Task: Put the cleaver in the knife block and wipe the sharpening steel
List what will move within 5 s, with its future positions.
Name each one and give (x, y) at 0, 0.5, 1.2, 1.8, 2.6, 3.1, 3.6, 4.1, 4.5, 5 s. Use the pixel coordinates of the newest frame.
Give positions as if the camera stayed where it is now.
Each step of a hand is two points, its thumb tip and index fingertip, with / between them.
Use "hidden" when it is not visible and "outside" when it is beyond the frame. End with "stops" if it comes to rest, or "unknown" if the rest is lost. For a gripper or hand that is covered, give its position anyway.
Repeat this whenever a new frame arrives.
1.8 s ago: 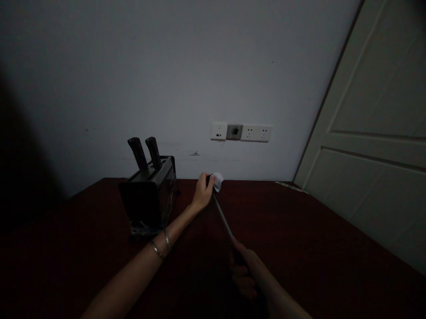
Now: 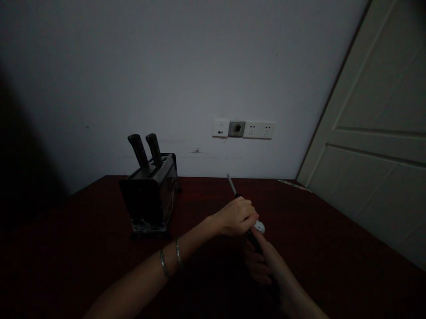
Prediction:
sharpening steel with black handle: (249, 232) (247, 233) (238, 230) (239, 227) (239, 218) (234, 204) (239, 205) (233, 204) (228, 202) (228, 203)
black and white cloth: (256, 225) (255, 226) (238, 215) (228, 187) (215, 173) (207, 199) (216, 215) (220, 224) (220, 224) (232, 234)
left hand: (258, 218)/(249, 226) (262, 215)/(250, 222) (240, 200)/(232, 210) (232, 173)/(224, 183) (207, 156)/(212, 165) (212, 194)/(212, 193) (218, 214)/(217, 209) (222, 231)/(224, 222) (222, 227)/(226, 222) (225, 245)/(238, 231)
right hand: (250, 228)/(249, 247) (245, 224)/(247, 248) (239, 231)/(242, 257) (242, 233)/(244, 257) (244, 240)/(241, 264) (234, 233)/(232, 253) (241, 229)/(235, 248) (236, 233)/(234, 252) (228, 236)/(224, 239) (229, 241)/(226, 235)

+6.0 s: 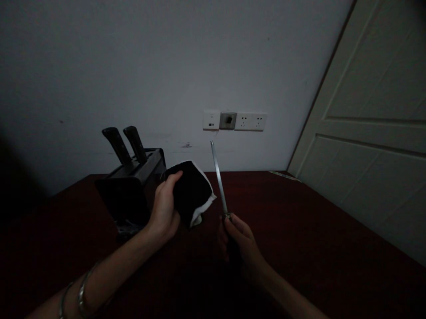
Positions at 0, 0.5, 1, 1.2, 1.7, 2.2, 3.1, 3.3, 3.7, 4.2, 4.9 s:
sharpening steel with black handle: (224, 200) (219, 184) (221, 190) (219, 191) (230, 193) (223, 195) (220, 192) stops
black and white cloth: (192, 191) (224, 223) (231, 235) (225, 235) (204, 202) (212, 210) (220, 221) (217, 221) (216, 222) (213, 216) (218, 223)
left hand: (184, 173)/(186, 176) (216, 228)/(224, 218) (221, 239)/(233, 225) (225, 244)/(229, 226) (204, 193)/(205, 185) (220, 213)/(218, 218) (218, 226)/(230, 221) (217, 226)/(228, 221) (216, 231)/(226, 225) (210, 215)/(216, 215) (217, 237)/(229, 227)
right hand: (224, 219)/(224, 227) (223, 228)/(223, 224) (222, 220)/(219, 211) (224, 231)/(222, 219) (228, 218)/(229, 225) (224, 223)/(225, 225) (224, 225)/(224, 223) (224, 225)/(225, 226) (224, 226)/(225, 231) (225, 227)/(227, 233) (225, 229)/(227, 234)

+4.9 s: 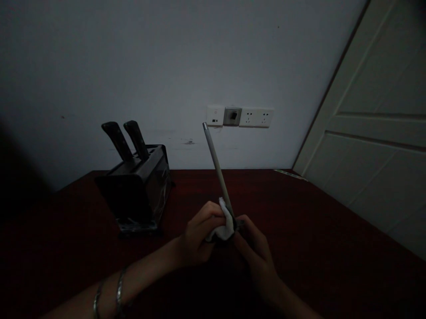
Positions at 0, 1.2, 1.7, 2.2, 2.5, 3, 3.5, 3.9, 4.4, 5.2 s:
sharpening steel with black handle: (225, 193) (224, 196) (227, 196) (225, 195) (223, 194) (219, 190) (219, 190) (238, 191) (235, 191) (229, 192)
black and white cloth: (224, 225) (211, 224) (217, 222) (204, 206) (208, 213) (221, 221) (216, 215) (193, 204) (199, 213) (219, 215)
left hand: (222, 240)/(235, 229) (208, 218)/(214, 216) (211, 221)/(218, 223) (197, 197)/(202, 194) (206, 208)/(211, 211) (219, 233)/(229, 221) (213, 210)/(218, 212) (200, 181)/(202, 183) (194, 208)/(211, 193) (228, 221)/(226, 215)
right hand: (231, 231)/(233, 236) (229, 233)/(229, 239) (225, 229)/(229, 225) (227, 222)/(228, 227) (228, 224)/(224, 229) (229, 228)/(227, 220) (227, 222)/(225, 222) (240, 210)/(234, 215) (237, 213)/(232, 218) (233, 222)/(230, 224)

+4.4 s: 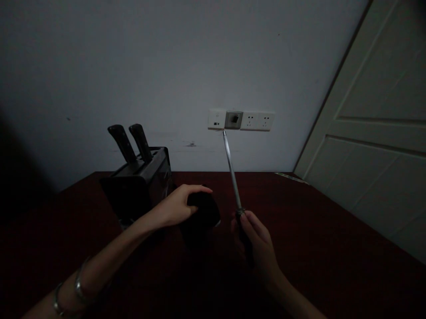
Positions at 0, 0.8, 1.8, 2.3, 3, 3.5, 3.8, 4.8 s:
sharpening steel with black handle: (237, 193) (231, 194) (234, 192) (233, 193) (235, 192) (231, 193) (230, 193) (225, 198)
black and white cloth: (201, 215) (221, 217) (234, 227) (232, 226) (236, 231) (232, 228) (229, 226) (211, 214)
left hand: (196, 210)/(213, 195) (231, 223)/(229, 217) (230, 253)/(244, 232) (231, 252)/(244, 234) (229, 261)/(243, 240) (229, 249)/(241, 232) (229, 253)/(240, 232) (210, 204)/(217, 203)
right hand: (239, 215)/(234, 220) (236, 224)/(232, 226) (241, 245)/(238, 231) (243, 244)/(242, 231) (249, 240)/(244, 226) (246, 244)/(241, 230) (242, 240)/(234, 226) (229, 227)/(226, 226)

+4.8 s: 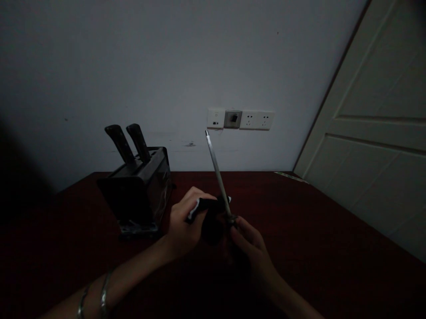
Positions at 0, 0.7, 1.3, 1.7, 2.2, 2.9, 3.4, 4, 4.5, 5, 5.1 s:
sharpening steel with black handle: (225, 198) (224, 191) (234, 197) (234, 197) (229, 197) (224, 194) (227, 195) (236, 195) (227, 198) (227, 194) (226, 194)
black and white cloth: (210, 214) (225, 222) (222, 223) (211, 205) (217, 226) (222, 234) (220, 235) (219, 235) (211, 217) (220, 228) (220, 229)
left hand: (209, 205)/(217, 204) (225, 247)/(236, 228) (220, 242)/(231, 226) (202, 199)/(209, 193) (218, 231)/(227, 216) (220, 246)/(232, 231) (223, 247)/(233, 231) (219, 237)/(228, 224) (204, 209)/(212, 203) (222, 239)/(230, 221) (222, 239)/(230, 221)
right hand: (229, 228)/(225, 227) (230, 237)/(229, 230) (241, 233)/(235, 240) (229, 231)/(232, 226) (226, 231)/(231, 231) (228, 241)/(232, 239) (230, 241)/(230, 241) (238, 238)/(234, 237) (229, 232)/(233, 233) (231, 227)/(227, 228) (231, 228)/(229, 229)

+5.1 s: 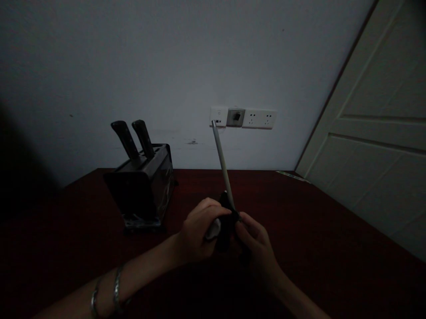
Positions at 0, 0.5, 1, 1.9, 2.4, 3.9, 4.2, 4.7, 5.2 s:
sharpening steel with black handle: (229, 191) (228, 193) (233, 194) (227, 194) (226, 195) (229, 188) (229, 191) (237, 192) (241, 188)
black and white cloth: (224, 224) (221, 230) (217, 224) (217, 226) (222, 227) (224, 223) (221, 223) (211, 208) (217, 215)
left hand: (226, 233)/(234, 216) (225, 239)/(234, 223) (216, 224)/(227, 215) (221, 227)/(229, 214) (226, 233)/(233, 222) (224, 231)/(234, 222) (222, 229)/(231, 219) (208, 202)/(219, 198) (211, 217)/(225, 210)
right hand: (234, 224)/(232, 225) (238, 227)/(231, 233) (242, 226)/(231, 235) (232, 227)/(229, 230) (235, 228)/(231, 234) (228, 228)/(224, 226) (231, 226)/(228, 229) (238, 222)/(230, 225) (244, 213)/(237, 214)

